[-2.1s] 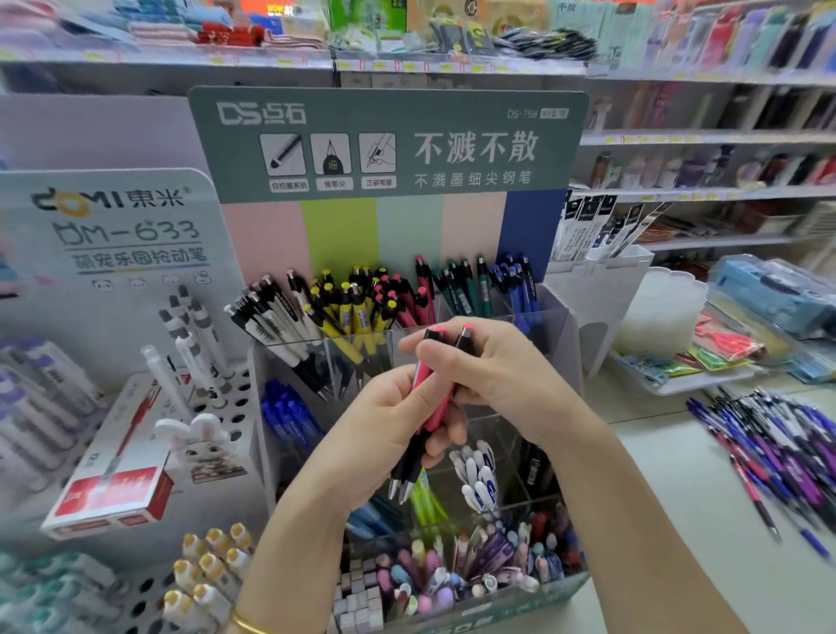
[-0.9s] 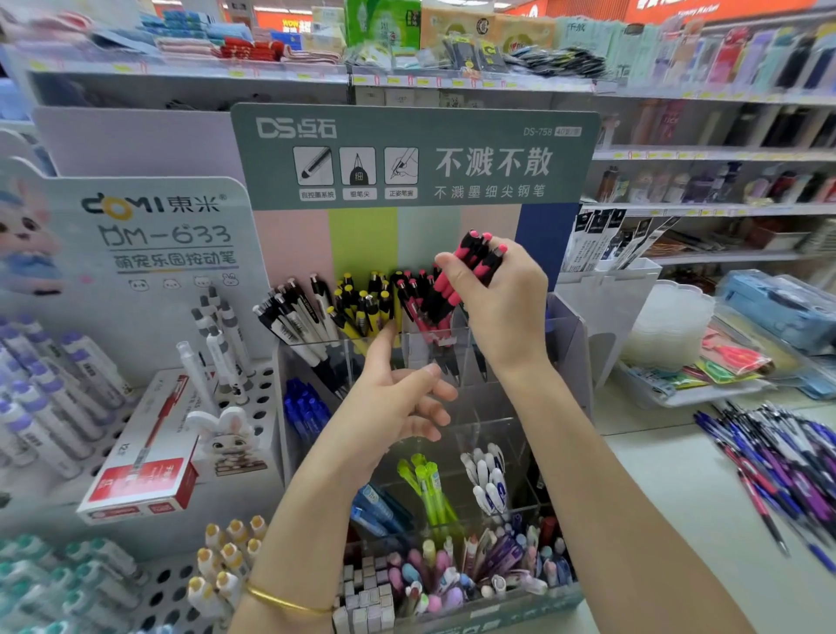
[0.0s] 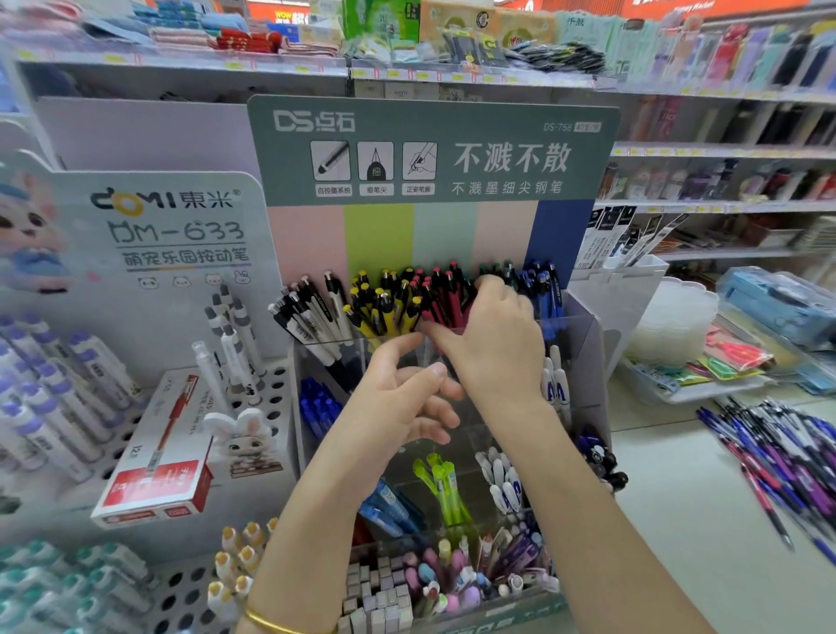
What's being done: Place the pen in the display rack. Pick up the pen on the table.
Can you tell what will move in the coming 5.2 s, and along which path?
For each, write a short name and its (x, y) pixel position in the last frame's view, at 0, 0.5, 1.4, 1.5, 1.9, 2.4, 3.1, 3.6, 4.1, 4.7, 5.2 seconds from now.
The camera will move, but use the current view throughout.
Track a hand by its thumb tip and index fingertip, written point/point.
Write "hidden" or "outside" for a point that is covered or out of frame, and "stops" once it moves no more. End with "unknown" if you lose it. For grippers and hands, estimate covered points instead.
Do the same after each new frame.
bunch of blue, pink and black pens: hidden hidden hidden hidden (739, 484) (739, 484) (714, 466) (700, 443) (683, 451) (689, 443) (711, 448)
left hand: (443, 364)/(421, 326) (434, 371)/(417, 334) (781, 507)/(781, 488) (826, 532)/(814, 511) (791, 523)/(768, 500) (786, 508)/(751, 481) (750, 464)/(709, 457) (736, 426)/(689, 429) (723, 463)/(691, 450) (714, 452)/(696, 441) (735, 432)/(725, 429)
right hand: (422, 310)/(479, 284) (425, 294)/(453, 275) (813, 488)/(809, 480) outside outside (819, 443)/(812, 436) (795, 414)/(784, 411) (783, 407)/(775, 404) (782, 410)/(773, 406) stops

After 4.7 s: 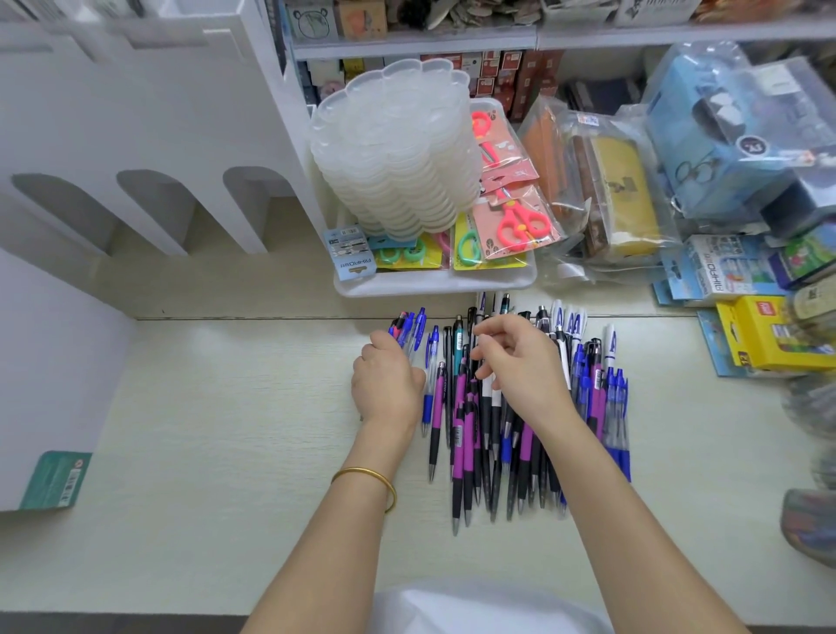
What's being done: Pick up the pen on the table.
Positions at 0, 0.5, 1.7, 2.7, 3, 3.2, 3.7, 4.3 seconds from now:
bunch of blue, pink and black pens: (408, 346) (408, 360) (397, 367) (420, 358) (418, 357) (420, 359) (394, 389) (414, 278)
purple and black pens: hidden hidden hidden hidden hidden hidden (410, 407) (444, 333)
left hand: (400, 367)/(384, 349) (422, 350)/(408, 343) (417, 342)/(395, 337) (418, 384)/(400, 358) (421, 390)/(398, 366) (423, 393)/(401, 371) (406, 374)/(389, 363) (454, 285)/(409, 242)
right hand: (486, 336)/(473, 329) (484, 339)/(470, 332) (440, 360)/(420, 367) (510, 338)/(492, 327) (506, 338)/(489, 329) (504, 339)/(486, 330) (478, 344)/(462, 338) (458, 321)/(412, 340)

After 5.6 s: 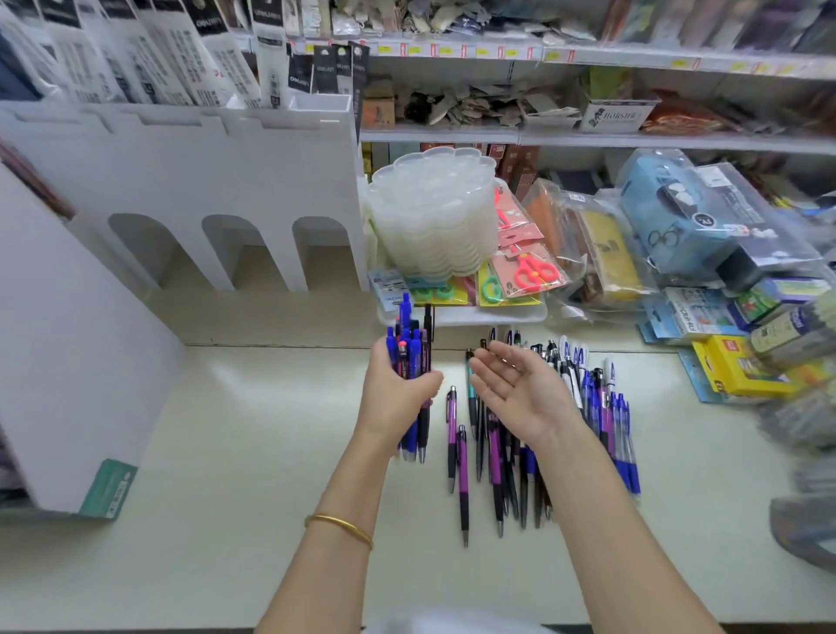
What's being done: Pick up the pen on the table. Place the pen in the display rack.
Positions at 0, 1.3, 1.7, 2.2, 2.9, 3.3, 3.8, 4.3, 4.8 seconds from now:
bunch of blue, pink and black pens: (411, 373) (414, 397) (273, 401) outside outside outside outside outside outside
purple and black pens: hidden (428, 376) (260, 350) outside outside outside outside outside outside
left hand: (440, 370)/(417, 342) (444, 393)/(400, 376) (341, 400)/(255, 366) outside outside outside outside outside outside
right hand: (497, 347)/(482, 347) (474, 412)/(455, 419) (315, 391)/(277, 377) outside outside outside outside outside outside

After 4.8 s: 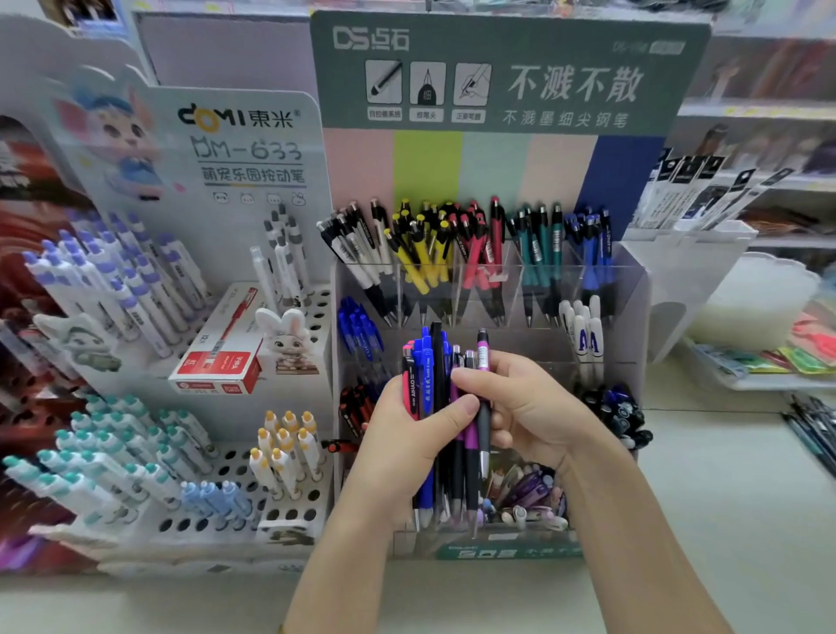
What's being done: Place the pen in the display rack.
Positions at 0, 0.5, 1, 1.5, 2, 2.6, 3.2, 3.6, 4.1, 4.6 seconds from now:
bunch of blue, pink and black pens: (434, 416) (447, 394) (455, 393) (455, 395) (424, 412) (405, 421) (417, 410) (406, 398) (402, 408) (324, 413)
purple and black pens: (475, 412) (530, 361) (529, 316) (521, 336) stops
slim black pens: hidden (459, 355) (459, 364) (456, 363) (433, 383) (426, 381) (504, 354) (503, 334) hidden hidden
pair of clear blue pens: hidden hidden (473, 378) (480, 376) (507, 349) (464, 391) (561, 335) (509, 294) (477, 390) (447, 300)
left hand: (472, 400)/(461, 371) (494, 376)/(479, 365) (487, 378)/(483, 372) (495, 393)/(494, 389) (461, 398)/(460, 380) (454, 411)/(448, 399) (449, 377)/(450, 377) (439, 375)/(442, 374) (438, 387)/(449, 377) (360, 380)/(354, 388)
right hand: (446, 376)/(440, 380) (517, 333)/(515, 346) (519, 319)/(532, 313) (529, 320)/(533, 306) (507, 307)/(505, 314) (408, 346)/(421, 345) (537, 283)/(531, 298) (497, 283)/(502, 278) (440, 348)/(442, 352) (452, 269)/(459, 289)

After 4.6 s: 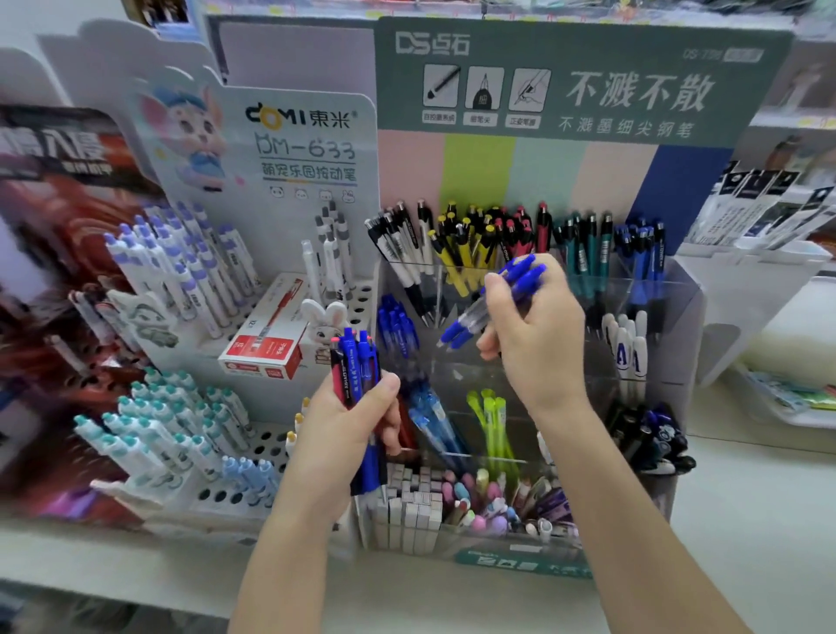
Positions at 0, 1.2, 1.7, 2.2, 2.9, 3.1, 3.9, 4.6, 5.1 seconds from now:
bunch of blue, pink and black pens: (359, 405) (410, 413) (416, 413) (386, 399) (420, 380) (471, 352) (543, 248) (522, 257) (522, 257)
bunch of clear blue pens: (366, 392) (428, 413) (441, 419) (517, 310) hidden hidden hidden hidden hidden
left hand: (395, 377)/(389, 383) (434, 375)/(456, 386) (455, 376)/(463, 378) (406, 358)/(406, 375) (452, 358)/(454, 364) (519, 362)/(508, 357) (515, 311)/(522, 309) (512, 326)/(522, 323) (587, 348)/(599, 351)
right hand: (495, 274)/(501, 294) (434, 361)/(438, 346) (422, 339)/(442, 357) (541, 242)/(538, 264) (472, 295)/(461, 328) (466, 323)/(469, 330) (539, 211)/(557, 217) (510, 219)/(545, 194) (622, 261)/(621, 224)

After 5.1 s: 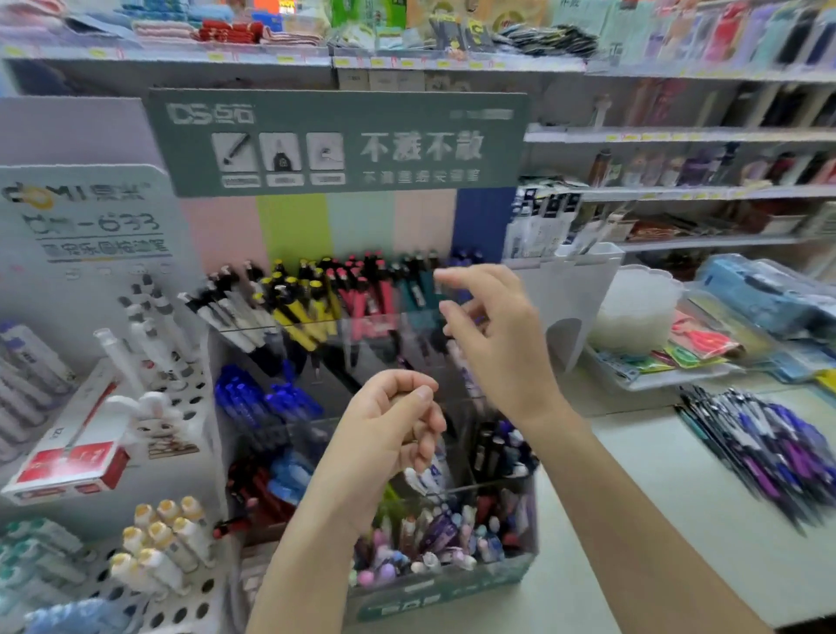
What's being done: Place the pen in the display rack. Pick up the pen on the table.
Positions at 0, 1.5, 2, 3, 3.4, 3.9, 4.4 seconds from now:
bunch of black and white pens: hidden (723, 442) (715, 427) (704, 435) (712, 441) (715, 427) (747, 458)
left hand: (421, 387)/(433, 387) (726, 432)/(685, 423) (733, 417)/(680, 418) (708, 444)/(701, 436) (718, 441)/(705, 435) (718, 428)/(710, 425) (758, 450)/(757, 444)
right hand: (438, 300)/(430, 267) (809, 416)/(796, 404) (775, 396)/(771, 384) (770, 399)/(761, 388) (773, 405)/(760, 394) (778, 408)/(768, 399) (754, 407)/(747, 412)

